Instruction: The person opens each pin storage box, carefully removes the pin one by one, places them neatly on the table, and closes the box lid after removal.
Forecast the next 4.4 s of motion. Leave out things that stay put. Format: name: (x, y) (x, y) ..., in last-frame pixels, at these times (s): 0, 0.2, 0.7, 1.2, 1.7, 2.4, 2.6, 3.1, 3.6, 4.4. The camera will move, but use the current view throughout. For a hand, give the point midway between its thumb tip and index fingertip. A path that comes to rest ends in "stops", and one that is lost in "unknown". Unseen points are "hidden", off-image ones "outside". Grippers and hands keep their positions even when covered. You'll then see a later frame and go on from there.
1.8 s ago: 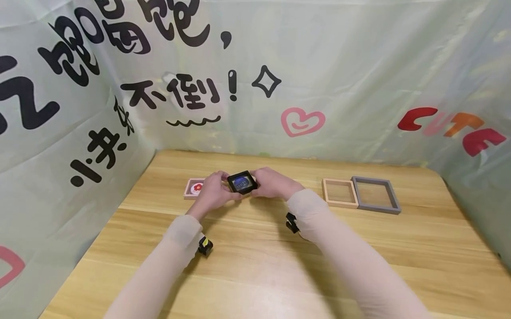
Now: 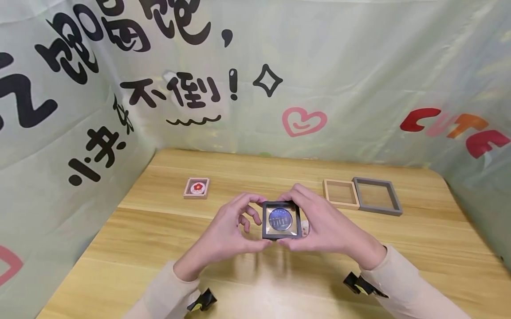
black square pin storage box: (281, 220) (282, 220) (279, 221) (278, 221) (275, 219) (274, 218) (274, 216) (273, 216) (273, 214) (274, 210)
right hand: (282, 226) (283, 225) (279, 227) (278, 227) (276, 224) (274, 221) (275, 216) (279, 206) (284, 189) (282, 190)

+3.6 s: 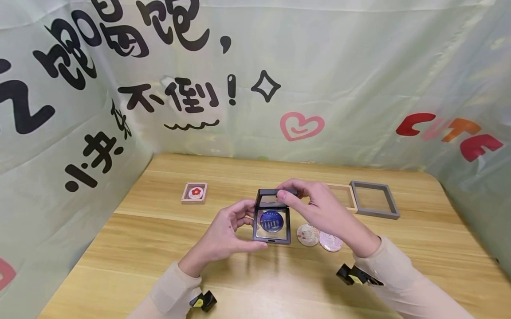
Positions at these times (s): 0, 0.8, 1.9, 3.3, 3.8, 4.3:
black square pin storage box: (272, 219) (273, 214) (272, 212) stops
right hand: (283, 193) (281, 194) (287, 188) (269, 216) (266, 219) (265, 221)

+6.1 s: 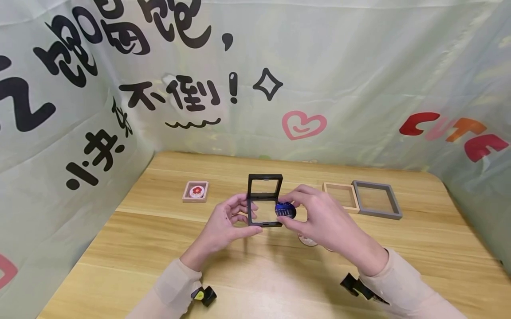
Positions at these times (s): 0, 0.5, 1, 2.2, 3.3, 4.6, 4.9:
black square pin storage box: (264, 204) (259, 197) (259, 197) (261, 199) (274, 214) stops
round dark blue pin: (285, 210) (292, 212) (289, 223) (287, 230) stops
left hand: (262, 214) (257, 209) (256, 209) (259, 210) (271, 227) (268, 218) (266, 217)
right hand: (284, 212) (290, 214) (287, 225) (286, 235) (289, 190) (278, 212) (277, 214)

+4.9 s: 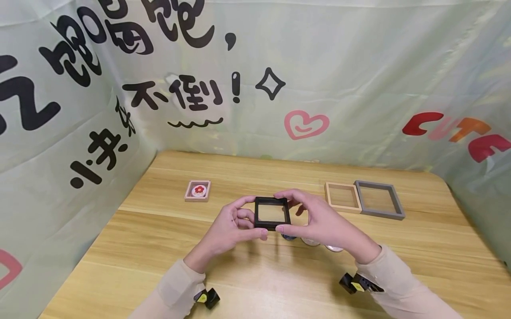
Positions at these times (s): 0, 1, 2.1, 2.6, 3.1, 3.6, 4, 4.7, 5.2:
black square pin storage box: (272, 214) (275, 214) (277, 210) (279, 207) (281, 206) (289, 197) (298, 191) (308, 194) (312, 194)
left hand: (268, 216) (271, 212) (274, 208) (277, 204) (276, 204) (273, 206) (268, 209) stops
right hand: (279, 214) (281, 215) (281, 212) (283, 208) (285, 207) (292, 198) (303, 191) (312, 194) (316, 194)

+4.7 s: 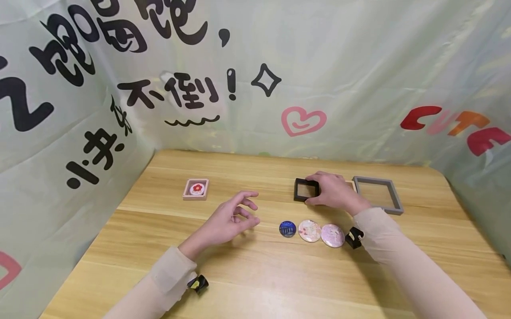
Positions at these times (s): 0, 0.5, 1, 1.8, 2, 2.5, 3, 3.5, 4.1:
left hand: (263, 208) (264, 210) (261, 208) (217, 191) (204, 189) (190, 189) (191, 188) (194, 188) (195, 190)
right hand: (311, 191) (314, 191) (307, 185) (250, 184) (236, 188) (216, 189) (210, 188) (207, 189) (207, 193)

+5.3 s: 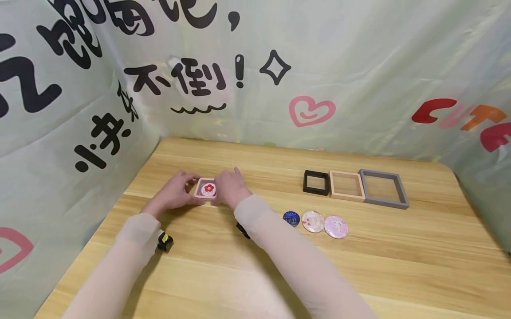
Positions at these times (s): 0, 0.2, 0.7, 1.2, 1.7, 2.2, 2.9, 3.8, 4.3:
pink box with red flower pin: (207, 189) (209, 193) (213, 201) (222, 199) (238, 202) (254, 209) (275, 217) (283, 220) (282, 222)
left hand: (205, 191) (207, 195) (211, 202) (221, 201) (236, 206) (251, 213) (270, 221) (276, 226) (278, 226)
right hand: (218, 197) (220, 201) (225, 212) (237, 211) (252, 207) (267, 211) (278, 218) (282, 224) (282, 225)

